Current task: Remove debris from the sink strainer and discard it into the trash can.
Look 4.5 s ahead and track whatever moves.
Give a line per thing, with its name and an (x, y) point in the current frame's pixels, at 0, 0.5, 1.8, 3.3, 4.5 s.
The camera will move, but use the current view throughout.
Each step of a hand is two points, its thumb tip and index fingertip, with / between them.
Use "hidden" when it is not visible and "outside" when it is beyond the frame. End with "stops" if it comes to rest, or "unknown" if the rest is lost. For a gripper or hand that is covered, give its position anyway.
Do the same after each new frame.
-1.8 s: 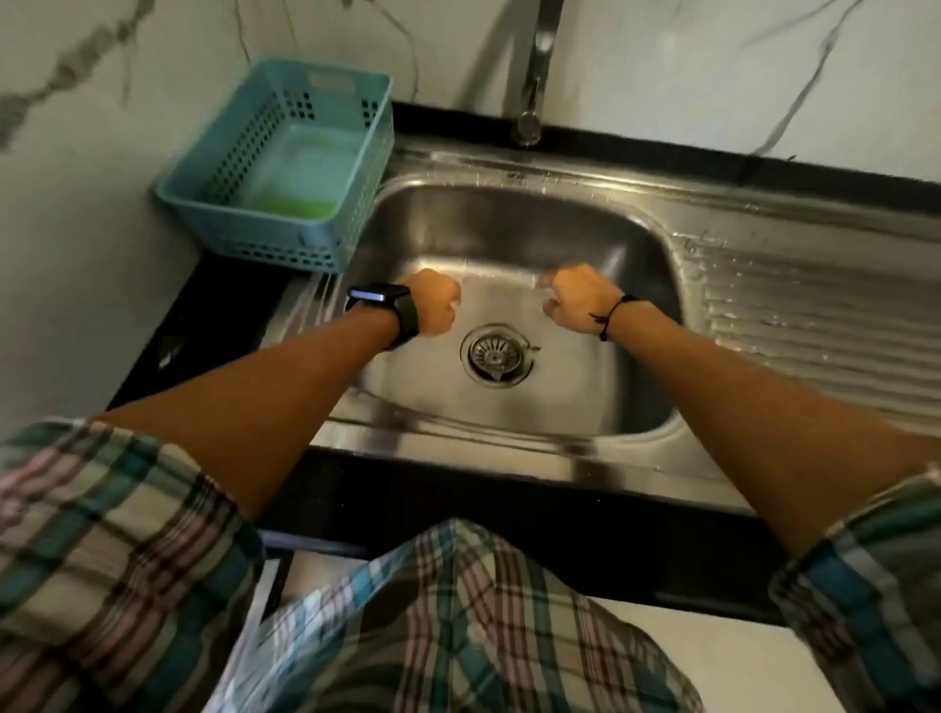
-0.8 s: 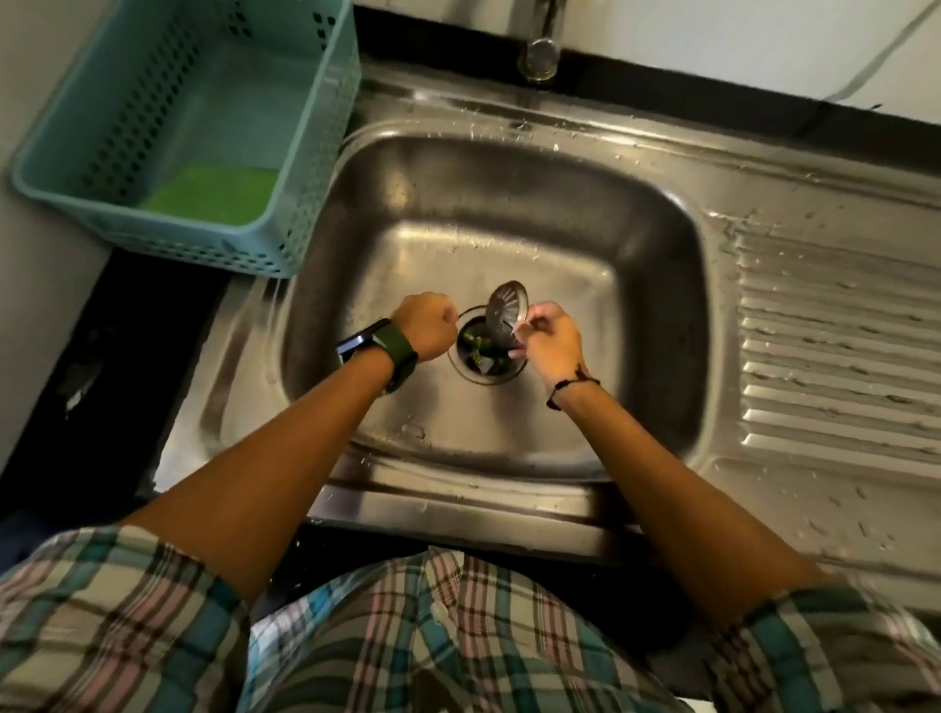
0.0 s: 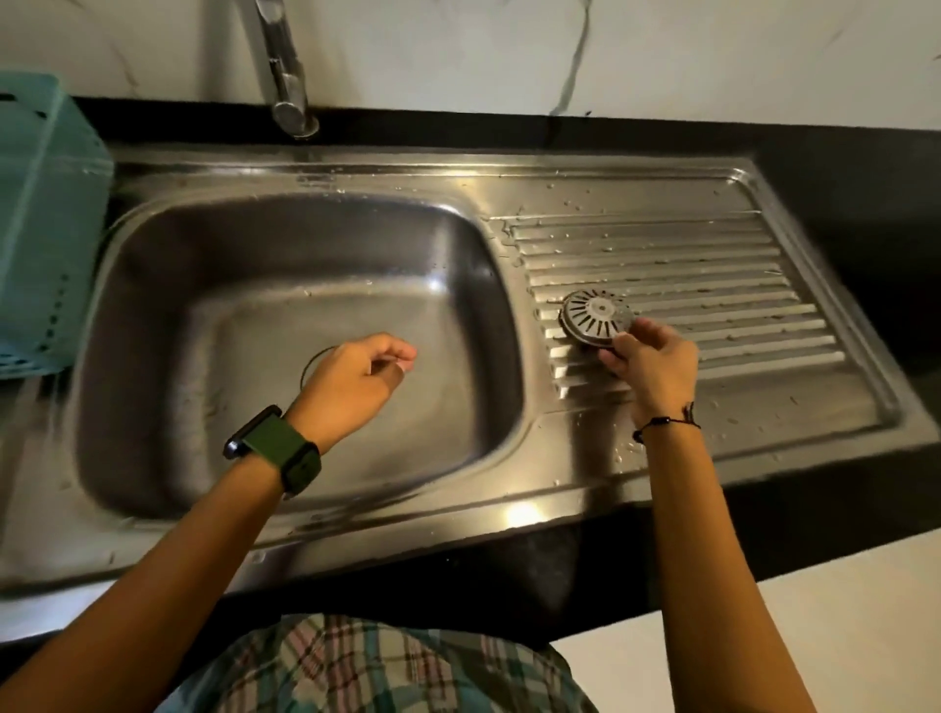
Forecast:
bunch of green wrapper scraps: (333, 390) (333, 390) (270, 380) (257, 379) (267, 369)
left hand: (400, 363)/(421, 356) (238, 377)/(262, 355) (240, 376)/(244, 355) (232, 378)/(230, 359) (240, 370)/(241, 346)
right hand: (613, 339)/(627, 321) (348, 385)/(341, 379) (336, 395)/(336, 388) (339, 329)/(332, 329) (315, 317)/(312, 317)

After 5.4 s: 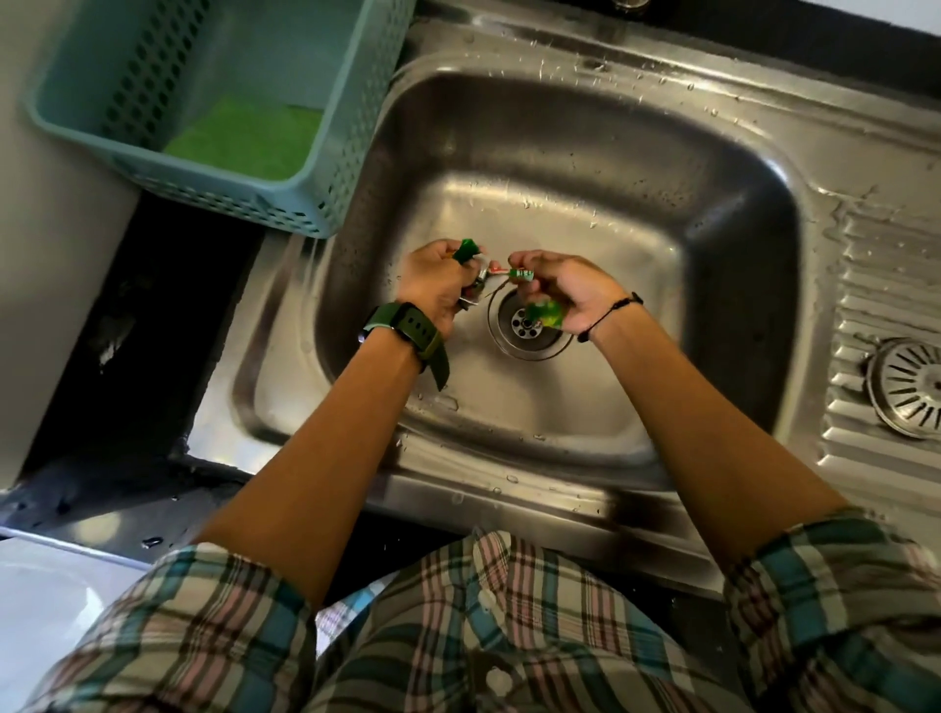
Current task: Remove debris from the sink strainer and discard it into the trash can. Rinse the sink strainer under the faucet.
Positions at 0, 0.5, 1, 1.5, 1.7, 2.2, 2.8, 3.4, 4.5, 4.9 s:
bunch of green wrapper scraps: (491, 271) (474, 272) (485, 261) (436, 279) (336, 382) outside (285, 632) (288, 622) hidden hidden
left hand: (479, 264)/(485, 252) (472, 269)/(477, 258) (476, 261)/(485, 247) (447, 286)/(455, 260) (340, 368)/(337, 332) outside (299, 647)/(292, 643) (281, 628)/(283, 617) (149, 534)/(186, 487) (682, 271)/(701, 245)
right hand: (526, 269)/(512, 264) (481, 359)/(496, 341) (525, 266)/(523, 255) (465, 285)/(464, 267) (370, 370)/(339, 340) outside (308, 605)/(291, 613) (304, 592)/(296, 589) (211, 517)/(129, 517) (754, 309)/(712, 276)

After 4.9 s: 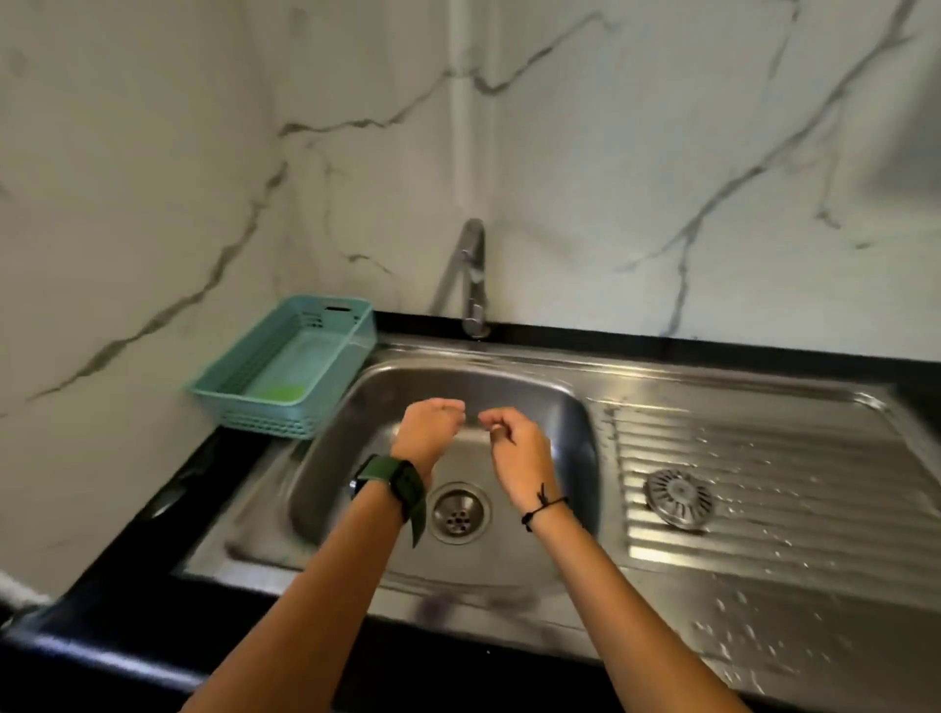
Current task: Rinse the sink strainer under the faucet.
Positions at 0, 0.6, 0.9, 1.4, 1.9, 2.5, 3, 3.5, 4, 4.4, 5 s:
round metal sink strainer: (679, 498) (662, 491) (642, 485) (450, 408) (431, 429) (469, 403) (474, 386) (465, 390) (454, 389) stops
chrome faucet handle: (475, 318) (475, 318) (475, 318) (475, 318) (470, 317) (459, 313) (451, 310) stops
left hand: (460, 413)/(470, 404) (572, 433)/(583, 434) (543, 430)/(555, 430) (425, 410)/(431, 403) (414, 434)/(414, 424) (447, 411)/(451, 402) (450, 395)/(453, 388) (441, 399)/(443, 390) (434, 401)/(433, 390) (434, 400)/(434, 390) (445, 387)/(449, 385)
right hand: (497, 426)/(479, 417) (638, 510)/(671, 479) (623, 498)/(655, 464) (468, 411)/(460, 382) (467, 304)/(478, 303) (460, 293)/(453, 294) (468, 351)/(455, 355) (462, 352)/(454, 355) (460, 352)/(451, 357) (475, 352)/(472, 357) (467, 371)/(458, 370)

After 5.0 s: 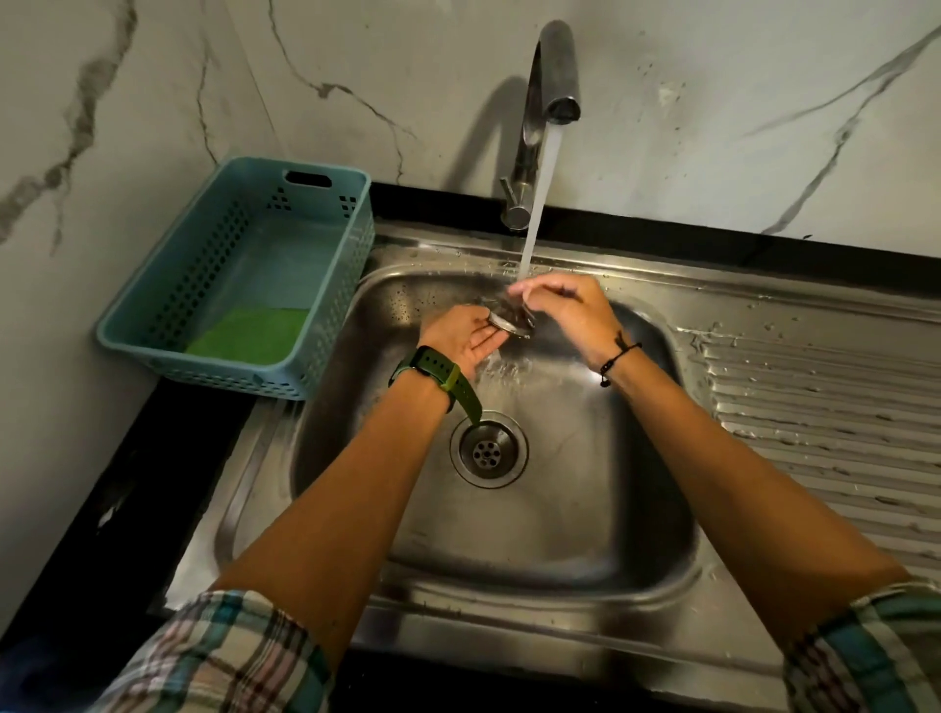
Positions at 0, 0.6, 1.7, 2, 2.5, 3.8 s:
round metal sink strainer: (509, 315) (496, 317) (498, 308) (494, 309) (499, 297) (492, 350)
left hand: (491, 317)/(496, 314) (484, 324)/(485, 311) (490, 331)/(492, 314) (481, 333)/(487, 314) (477, 331)/(491, 312) (472, 363)/(476, 354)
right hand: (527, 298)/(511, 294) (519, 269)/(499, 269) (519, 254)/(493, 260) (529, 249)/(506, 253) (506, 265)/(506, 283) (514, 314)/(508, 314)

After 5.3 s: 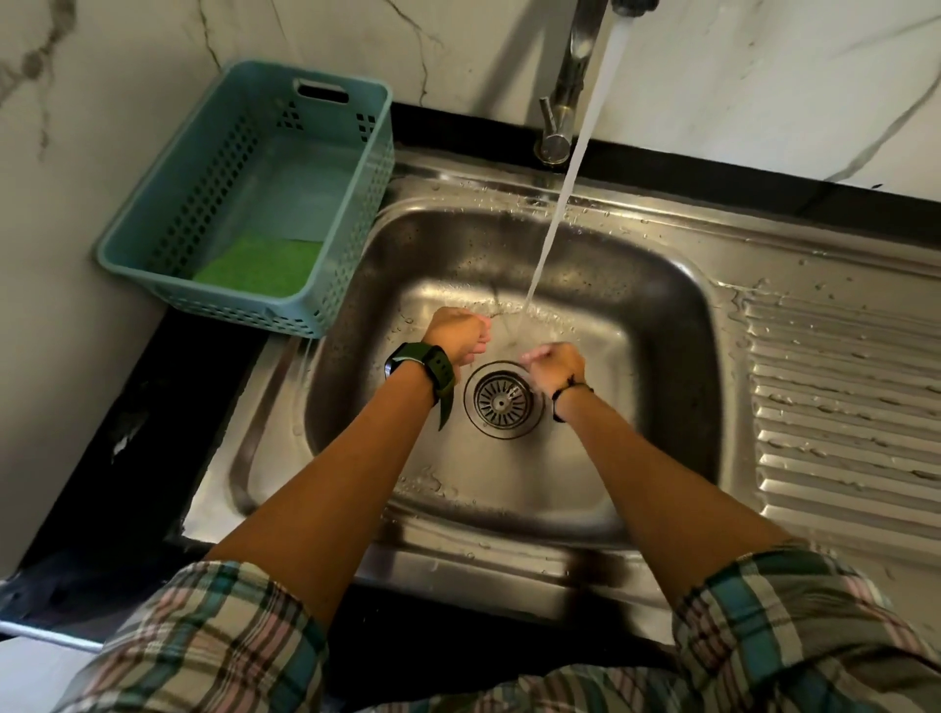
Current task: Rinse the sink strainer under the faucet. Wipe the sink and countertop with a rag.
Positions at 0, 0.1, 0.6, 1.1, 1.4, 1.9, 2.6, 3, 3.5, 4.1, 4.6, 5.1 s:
green rag: (259, 266) (259, 266) (259, 266) (259, 266) (259, 266) (259, 266) (259, 266) (259, 266) (228, 266) (141, 170) (296, 513) (319, 608)
left hand: (485, 328)/(497, 325) (491, 318)/(506, 315) (524, 275)/(543, 269) (510, 265)/(530, 263) (525, 257)/(545, 249) (503, 249)/(519, 244) (414, 350)/(412, 309) (368, 423)/(370, 379) (370, 430)/(378, 389) (329, 435)/(315, 384) (225, 471)/(238, 437) (204, 479)/(226, 465)
right hand: (535, 356)/(521, 369) (541, 322)/(529, 321) (556, 242)/(527, 252) (554, 233)/(530, 239) (572, 139)/(561, 141) (559, 116)/(549, 109) (234, 228)/(238, 227) (251, 262)/(257, 259) (253, 250)/(257, 250) (178, 147)/(178, 147) (313, 503)/(308, 452) (375, 589)/(322, 549)

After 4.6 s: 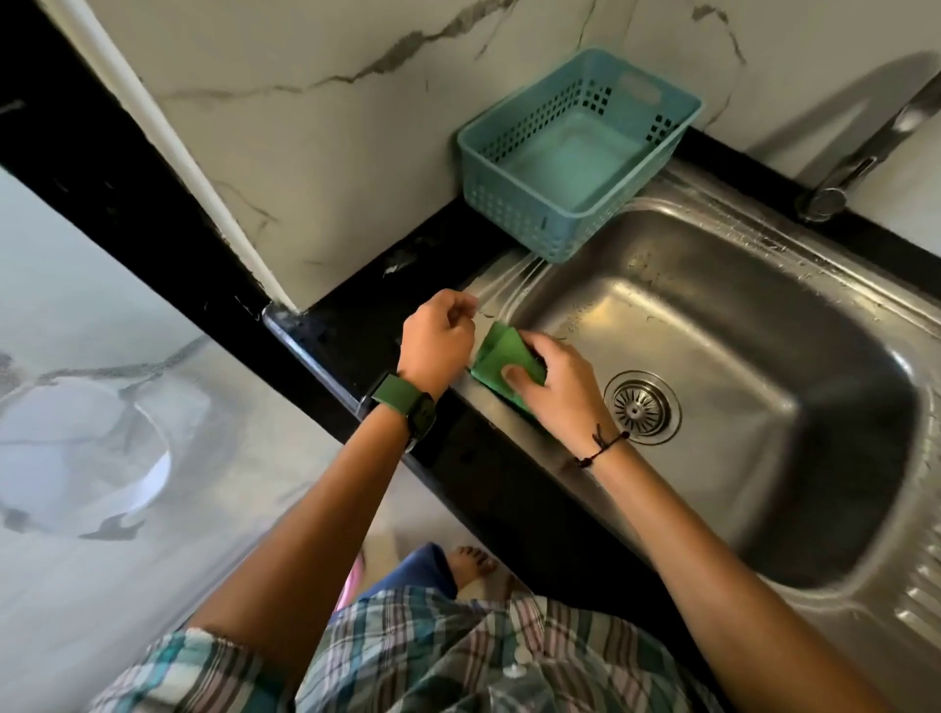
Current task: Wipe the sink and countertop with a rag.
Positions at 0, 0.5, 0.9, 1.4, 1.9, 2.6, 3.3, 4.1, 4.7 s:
green rag: (506, 362) (504, 426) (489, 331) (491, 289) (525, 280) (463, 337) (463, 327) (380, 299) (386, 307)
left hand: (459, 315)/(476, 298) (442, 313)/(466, 310) (433, 289)/(438, 281) (443, 321)/(451, 304) (448, 325)/(455, 307) (437, 323)/(450, 300) (427, 321)/(443, 301) (302, 319)/(340, 298) (376, 321)/(410, 308)
right hand: (502, 371)/(511, 337) (524, 452)/(503, 401) (428, 349)/(418, 291) (495, 310)/(509, 267) (520, 310)/(538, 267) (469, 355)/(455, 308) (425, 361)/(407, 318) (347, 338)/(322, 311) (384, 328)/(357, 294)

